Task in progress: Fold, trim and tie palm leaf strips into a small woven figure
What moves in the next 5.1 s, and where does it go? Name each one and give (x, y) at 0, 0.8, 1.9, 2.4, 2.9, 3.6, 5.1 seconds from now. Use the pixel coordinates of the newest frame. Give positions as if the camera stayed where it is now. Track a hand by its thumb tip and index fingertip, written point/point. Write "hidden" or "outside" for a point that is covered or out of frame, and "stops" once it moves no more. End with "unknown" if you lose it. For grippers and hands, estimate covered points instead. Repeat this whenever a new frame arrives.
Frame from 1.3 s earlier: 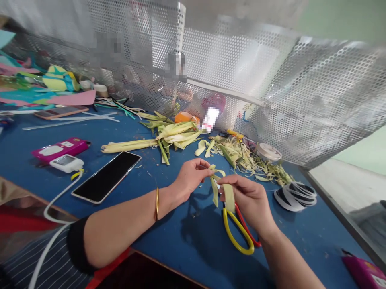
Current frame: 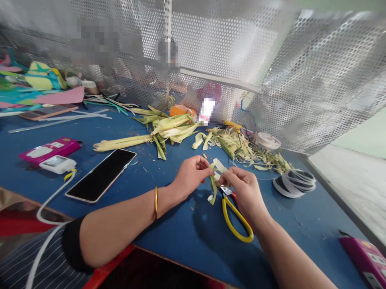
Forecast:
pale green woven palm leaf strips: (215, 170) (216, 174) (215, 172) (219, 185) (228, 195) (220, 176) (206, 162)
left hand: (216, 171)/(210, 169) (214, 173)/(211, 173) (215, 173)/(209, 167) (219, 183)/(217, 180) (226, 198)/(228, 202) (227, 177)/(214, 184) (215, 163)/(215, 163)
right hand: (223, 174)/(222, 185) (223, 179)/(227, 188) (221, 169)/(223, 181) (218, 170)/(218, 178) (245, 154)/(245, 161) (237, 157)/(231, 157) (206, 197)/(198, 199)

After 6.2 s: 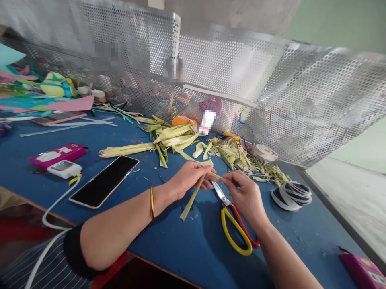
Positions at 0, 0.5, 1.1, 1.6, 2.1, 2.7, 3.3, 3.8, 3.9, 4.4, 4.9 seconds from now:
pale green woven palm leaf strips: (209, 171) (209, 171) (215, 175) (220, 189) (222, 196) (219, 179) (213, 174) (210, 170) (209, 171) (211, 174) (212, 174)
left hand: (213, 167)/(217, 174) (213, 165)/(211, 180) (221, 180)/(219, 192) (223, 189)/(218, 200) (228, 198)/(221, 212) (223, 178)/(224, 186) (222, 178)/(221, 174) (218, 175)/(219, 172) (218, 176)/(218, 174) (215, 173)/(214, 177) (213, 174)/(214, 177)
right hand: (223, 178)/(222, 185) (228, 178)/(230, 186) (220, 175)/(217, 185) (229, 171)/(233, 186) (217, 181)/(219, 188) (232, 175)/(229, 177) (209, 188)/(210, 200) (219, 180)/(221, 182) (214, 181)/(215, 185) (217, 183)/(217, 195) (214, 186)/(217, 200)

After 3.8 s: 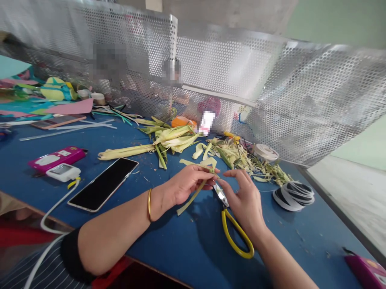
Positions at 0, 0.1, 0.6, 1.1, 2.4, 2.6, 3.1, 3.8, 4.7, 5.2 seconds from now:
pale green woven palm leaf strips: (210, 171) (209, 172) (211, 175) (212, 176) (214, 177) (212, 177) (211, 176) (210, 175) (216, 179) (220, 193)
left hand: (218, 176)/(219, 173) (218, 177)/(218, 175) (215, 174)/(213, 178) (213, 175)/(214, 178) (219, 175)/(216, 188) (216, 173)/(216, 182) (219, 180)/(219, 180) (217, 178)/(218, 177) (221, 178)/(218, 188) (222, 194)/(219, 201)
right hand: (219, 181)/(221, 183) (214, 182)/(215, 186) (217, 184)/(217, 197) (214, 187)/(218, 202) (224, 173)/(220, 182) (216, 180)/(219, 191) (209, 192)/(202, 190) (212, 191)/(206, 192) (221, 175)/(218, 183) (227, 175)/(231, 184)

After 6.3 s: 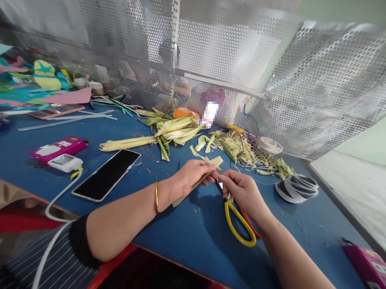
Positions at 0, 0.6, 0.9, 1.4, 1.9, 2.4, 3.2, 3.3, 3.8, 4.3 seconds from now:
pale green woven palm leaf strips: (214, 168) (215, 169) (216, 171) (228, 165) (219, 172) (215, 174) (209, 178) (208, 173) (209, 169) (215, 171)
left hand: (220, 167)/(219, 174) (219, 174)/(224, 172) (217, 180)/(224, 183) (209, 156)/(209, 155) (221, 167)/(218, 176) (225, 172)/(220, 177) (219, 171)/(218, 180) (215, 166)/(220, 173) (214, 162)/(220, 167) (223, 164)/(225, 174)
right hand: (219, 174)/(222, 187) (221, 171)/(221, 178) (218, 174)/(217, 179) (230, 166)/(231, 173) (224, 174)/(222, 177) (224, 172)/(224, 177) (210, 196)/(204, 197) (209, 196)/(203, 197) (206, 191)/(197, 185) (224, 170)/(226, 177)

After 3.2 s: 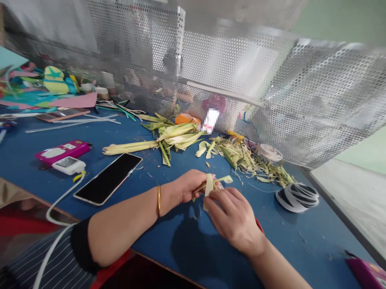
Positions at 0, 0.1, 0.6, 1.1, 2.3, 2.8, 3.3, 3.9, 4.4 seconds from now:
pale green woven palm leaf strips: (210, 184) (209, 180) (210, 176) (216, 178) (213, 176) (225, 186) (220, 179) (220, 175) (219, 182)
left hand: (219, 178)/(219, 187) (216, 172)/(220, 180) (215, 168)/(221, 173) (224, 171)/(225, 181) (222, 177)/(216, 177) (234, 189)/(227, 193) (221, 181)/(219, 176) (218, 178)/(211, 173) (220, 181)/(213, 176)
right hand: (211, 202)/(205, 204) (209, 203)/(204, 203) (207, 197)/(198, 191) (225, 176)/(227, 184) (217, 190)/(207, 187) (229, 177)/(236, 192) (229, 173)/(230, 182) (236, 174)/(233, 179) (225, 177)/(229, 191)

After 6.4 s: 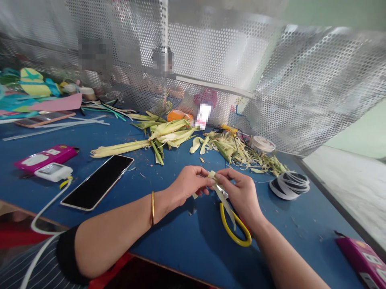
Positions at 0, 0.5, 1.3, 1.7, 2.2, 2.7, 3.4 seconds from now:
pale green woven palm leaf strips: (212, 177) (214, 179) (214, 182) (224, 200) (220, 188) (215, 175) (206, 166)
left hand: (215, 182)/(212, 181) (219, 184)/(213, 184) (217, 188)/(215, 190) (224, 207)/(219, 213) (229, 198)/(220, 205) (222, 177)/(217, 188) (213, 170)/(217, 166)
right hand: (218, 174)/(215, 180) (216, 173)/(217, 179) (217, 175)/(214, 180) (229, 164)/(232, 176) (225, 166)/(225, 174) (222, 165)/(223, 182) (235, 175)/(232, 180)

